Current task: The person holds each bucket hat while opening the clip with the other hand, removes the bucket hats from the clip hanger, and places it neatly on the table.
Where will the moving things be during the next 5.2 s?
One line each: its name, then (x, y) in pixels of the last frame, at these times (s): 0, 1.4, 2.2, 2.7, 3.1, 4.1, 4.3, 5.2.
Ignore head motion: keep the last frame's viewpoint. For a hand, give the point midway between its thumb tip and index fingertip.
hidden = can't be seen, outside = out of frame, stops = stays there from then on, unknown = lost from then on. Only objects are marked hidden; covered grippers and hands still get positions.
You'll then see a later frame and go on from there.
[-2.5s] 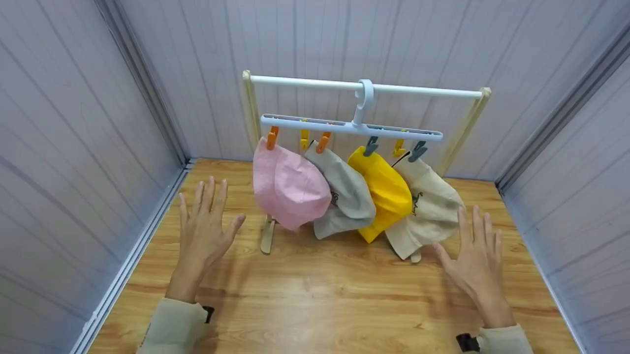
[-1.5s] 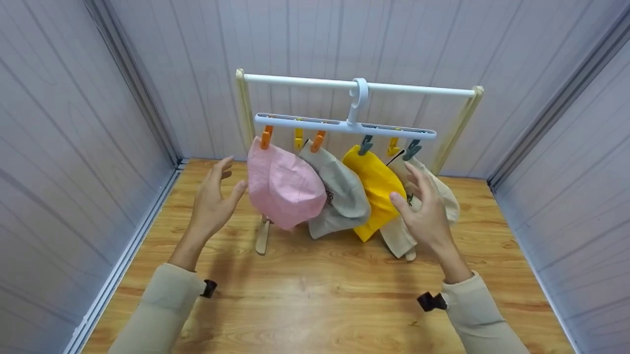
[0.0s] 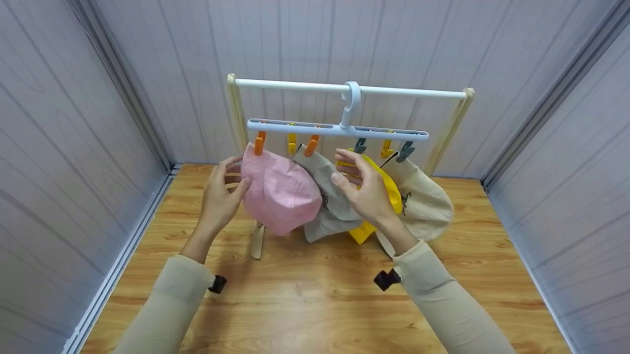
pink bucket hat: (280, 191) (278, 200) (276, 201) (276, 201) (276, 201) (273, 203) stops
right hand: (331, 161) (268, 155) (254, 144) (254, 138) stops

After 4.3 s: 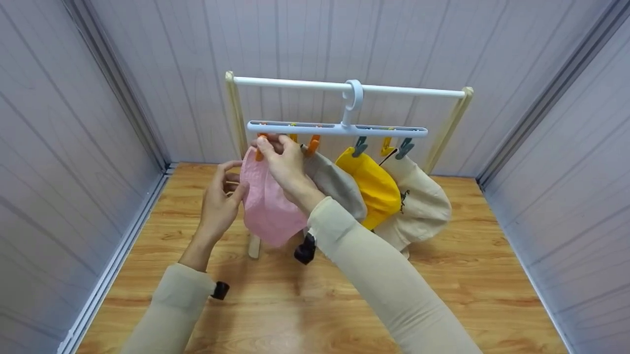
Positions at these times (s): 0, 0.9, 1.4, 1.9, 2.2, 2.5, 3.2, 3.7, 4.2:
pink bucket hat: (273, 202) (271, 202) (272, 203) (272, 204) (271, 205) (271, 207) (268, 211) (267, 215) (267, 216)
left hand: (240, 171) (242, 170) (242, 172) (242, 173) (242, 175) (243, 177) (238, 183) (235, 188) (233, 189)

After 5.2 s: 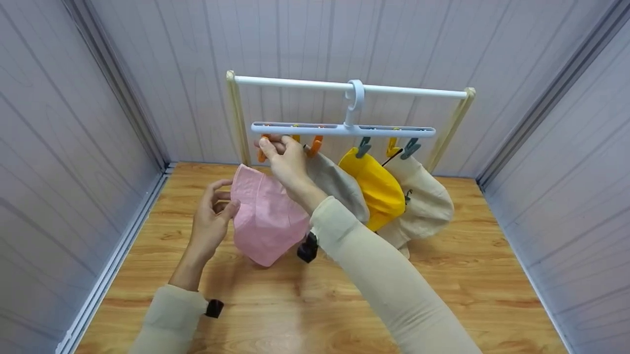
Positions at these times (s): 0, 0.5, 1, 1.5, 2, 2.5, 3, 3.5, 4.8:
left hand: (231, 190) (232, 191) (232, 191) (232, 195) (231, 196) (229, 195) (231, 198) (230, 199) (223, 204)
right hand: (258, 137) (258, 138) (261, 140) (265, 150) (292, 165) (313, 199) (317, 218) (307, 227) (299, 247)

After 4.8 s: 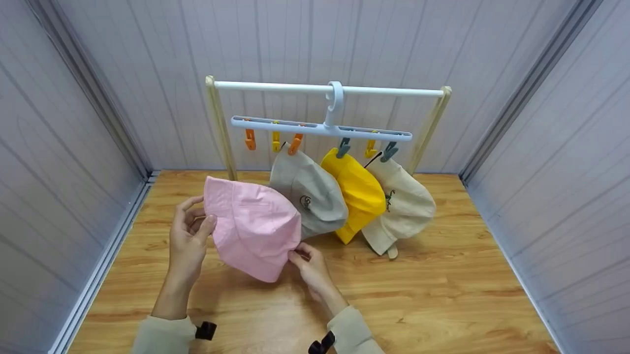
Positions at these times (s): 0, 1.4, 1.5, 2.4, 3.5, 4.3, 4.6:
pink bucket hat: (253, 227) (235, 245) (232, 246) (213, 247) (196, 252) stops
left hand: (205, 206) (184, 250) (180, 252) (162, 262) (150, 267) (144, 274) (142, 273)
right hand: (284, 248) (274, 239) (271, 238) (248, 239) (239, 252) (240, 257) (244, 256)

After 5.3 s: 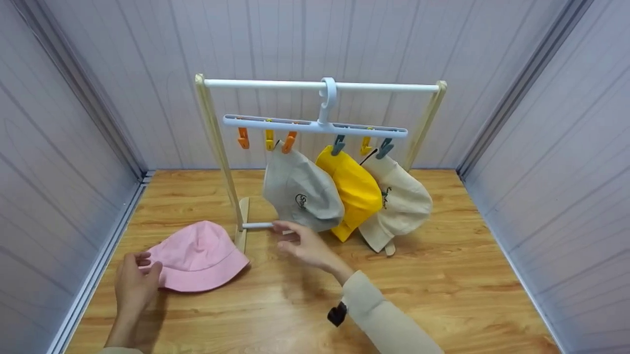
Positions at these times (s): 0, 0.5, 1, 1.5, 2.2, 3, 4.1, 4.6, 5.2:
left hand: (149, 258) (206, 224) (242, 190) (255, 170) (264, 164) (267, 167) (267, 170) stops
right hand: (272, 232) (305, 202) (329, 175) (340, 168) (336, 166) (324, 162) (290, 138) stops

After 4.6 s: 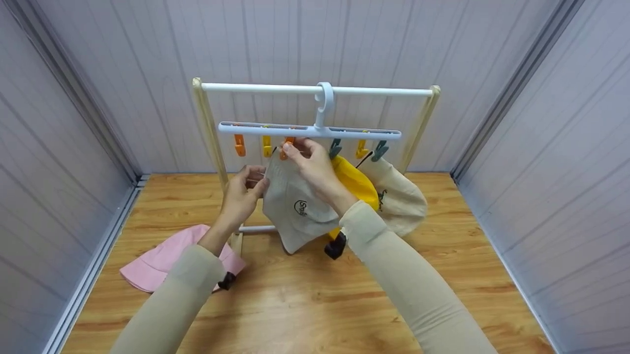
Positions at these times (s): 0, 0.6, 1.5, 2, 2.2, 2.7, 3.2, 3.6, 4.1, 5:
grey bucket hat: (299, 204) (300, 205) (299, 206) (299, 207) (298, 207) (298, 211) (298, 214) (297, 218) (295, 221) (293, 224)
left hand: (265, 174) (265, 176) (266, 179) (266, 181) (266, 181) (267, 183) (267, 187) (266, 189) (263, 193) (257, 196)

